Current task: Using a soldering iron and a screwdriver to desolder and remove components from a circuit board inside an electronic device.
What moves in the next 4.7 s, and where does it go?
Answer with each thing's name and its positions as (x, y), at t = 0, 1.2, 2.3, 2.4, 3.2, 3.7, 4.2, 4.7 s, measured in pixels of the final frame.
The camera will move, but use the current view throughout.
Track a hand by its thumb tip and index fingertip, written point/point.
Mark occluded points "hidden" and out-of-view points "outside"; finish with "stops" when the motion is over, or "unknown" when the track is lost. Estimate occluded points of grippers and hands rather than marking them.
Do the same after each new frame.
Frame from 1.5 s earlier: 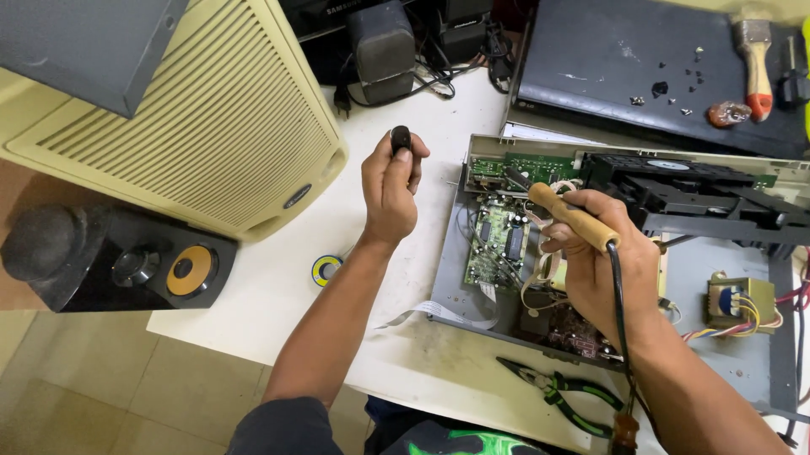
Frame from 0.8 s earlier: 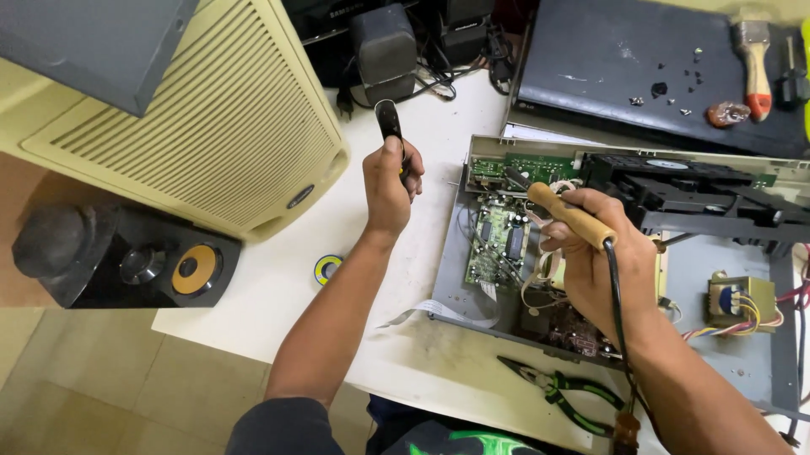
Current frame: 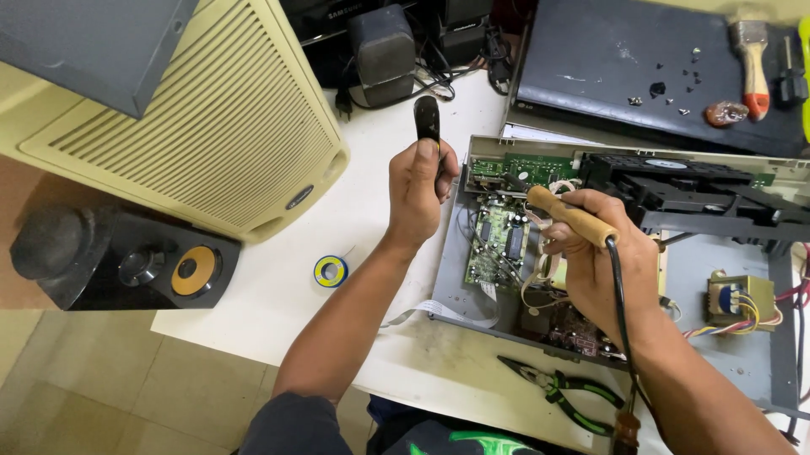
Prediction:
wooden-handled soldering iron: (559, 210) (551, 203) (547, 207) (545, 207) (546, 210) (543, 209) (692, 256) outside
black and yellow desoldering pump: (432, 142) (475, 109) (426, 117) (419, 125) (413, 144) (407, 157) stops
left hand: (427, 143)/(457, 175) (476, 120)/(505, 135) (443, 122)/(453, 110) (434, 132)/(445, 117) (446, 151)/(437, 130) (441, 161)/(430, 140) stops
right hand: (564, 217)/(574, 201) (557, 207)/(565, 193) (552, 217)/(560, 196) (550, 216)/(561, 195) (551, 219)/(563, 197) (548, 221)/(562, 197) (734, 281)/(730, 252) outside

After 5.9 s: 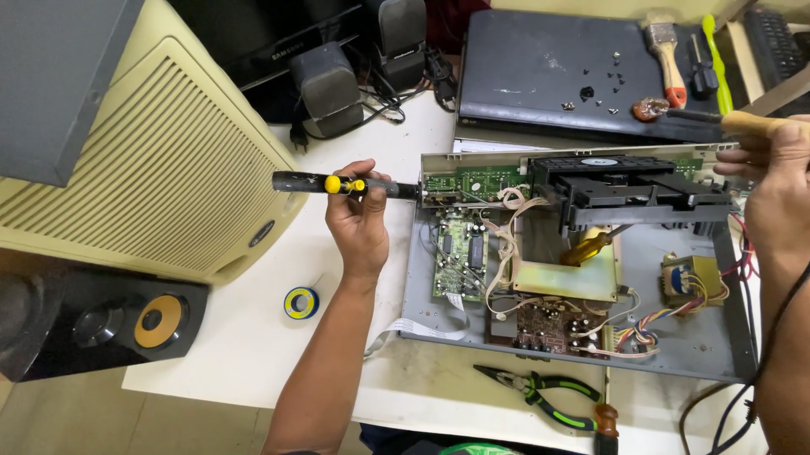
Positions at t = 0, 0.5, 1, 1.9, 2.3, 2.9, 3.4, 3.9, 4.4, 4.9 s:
wooden-handled soldering iron: (751, 125) (785, 116) (770, 164) (505, 232) (498, 226) stops
black and yellow desoldering pump: (349, 186) (353, 185) (355, 182) (366, 187) (364, 187) (367, 188) (372, 189) stops
left hand: (378, 189)/(370, 167) (383, 188)/(374, 166) (392, 186)/(378, 164) (400, 184)/(385, 166) (399, 184)/(384, 167) (402, 186)/(387, 168) (408, 187)/(394, 167) stops
right hand: (793, 120)/(741, 119) outside/(779, 127) outside/(763, 210) (510, 251)/(517, 222) (503, 243)/(509, 218) (499, 242)/(507, 214) (497, 243)/(503, 215) (498, 247)/(502, 220) stops

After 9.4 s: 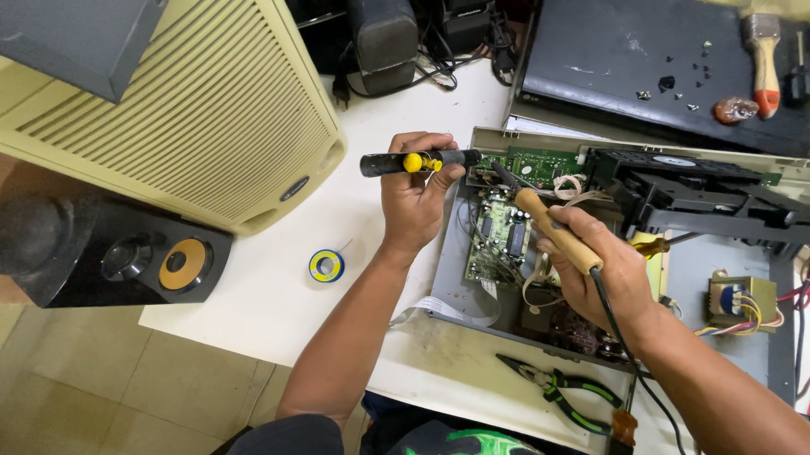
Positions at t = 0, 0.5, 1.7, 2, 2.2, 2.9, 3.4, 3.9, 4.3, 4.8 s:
black and yellow desoldering pump: (424, 162) (424, 162) (421, 161) (421, 160) (422, 159) (420, 158) (424, 158) (436, 163) (448, 168) (471, 176)
left hand: (463, 164)/(449, 137) (463, 164)/(449, 138) (461, 162)/(447, 138) (458, 162)/(445, 137) (458, 164)/(450, 139) (442, 158)/(437, 148) (447, 161)/(435, 149) (458, 171)/(447, 146) (470, 178)/(459, 153) (499, 186)/(483, 155)
right hand: (539, 238)/(551, 211) (540, 237)/(551, 209) (539, 238)/(551, 211) (539, 238)/(552, 210) (541, 238)/(553, 211) (541, 238)/(553, 210) (540, 239)/(554, 211) (548, 236)/(560, 208) (551, 237)/(565, 210) (556, 234)/(570, 208)

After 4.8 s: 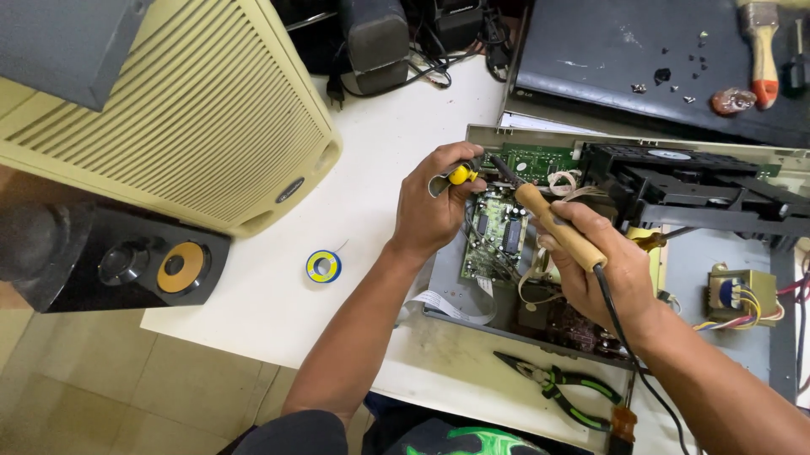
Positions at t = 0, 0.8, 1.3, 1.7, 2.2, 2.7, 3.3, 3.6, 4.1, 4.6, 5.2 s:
black and yellow desoldering pump: (462, 174) (428, 171) (428, 172) (429, 170) (386, 147) (382, 140) (380, 143) (368, 144) (362, 141) (380, 138) (414, 147)
left hand: (489, 184)/(473, 153) (453, 182)/(439, 153) (449, 184)/(438, 153) (450, 180)/(439, 151) (403, 154)/(362, 107) (405, 149)/(321, 102) (407, 153)/(331, 99) (391, 149)/(369, 138) (393, 149)/(311, 126) (410, 146)/(389, 121) (433, 157)/(420, 135)

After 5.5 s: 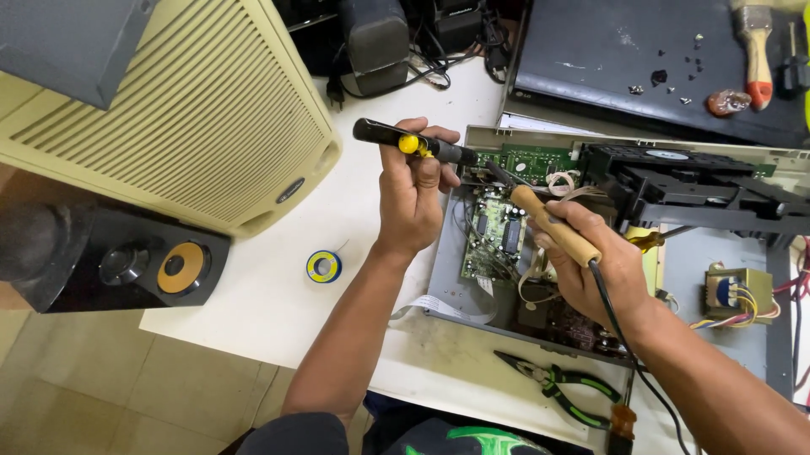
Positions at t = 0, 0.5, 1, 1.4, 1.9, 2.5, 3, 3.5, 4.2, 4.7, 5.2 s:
black and yellow desoldering pump: (419, 145) (435, 147) (445, 151) (456, 165) (394, 151) (382, 132) (361, 137) (360, 135) (390, 138) (404, 148) (426, 156)
left hand: (431, 156)/(425, 130) (443, 155)/(440, 133) (455, 161)/(452, 139) (477, 172)/(472, 151) (414, 163)/(403, 136) (409, 147)/(325, 105) (382, 147)/(353, 125) (385, 146)/(341, 130) (417, 148)/(367, 113) (431, 156)/(392, 127) (453, 162)/(422, 140)

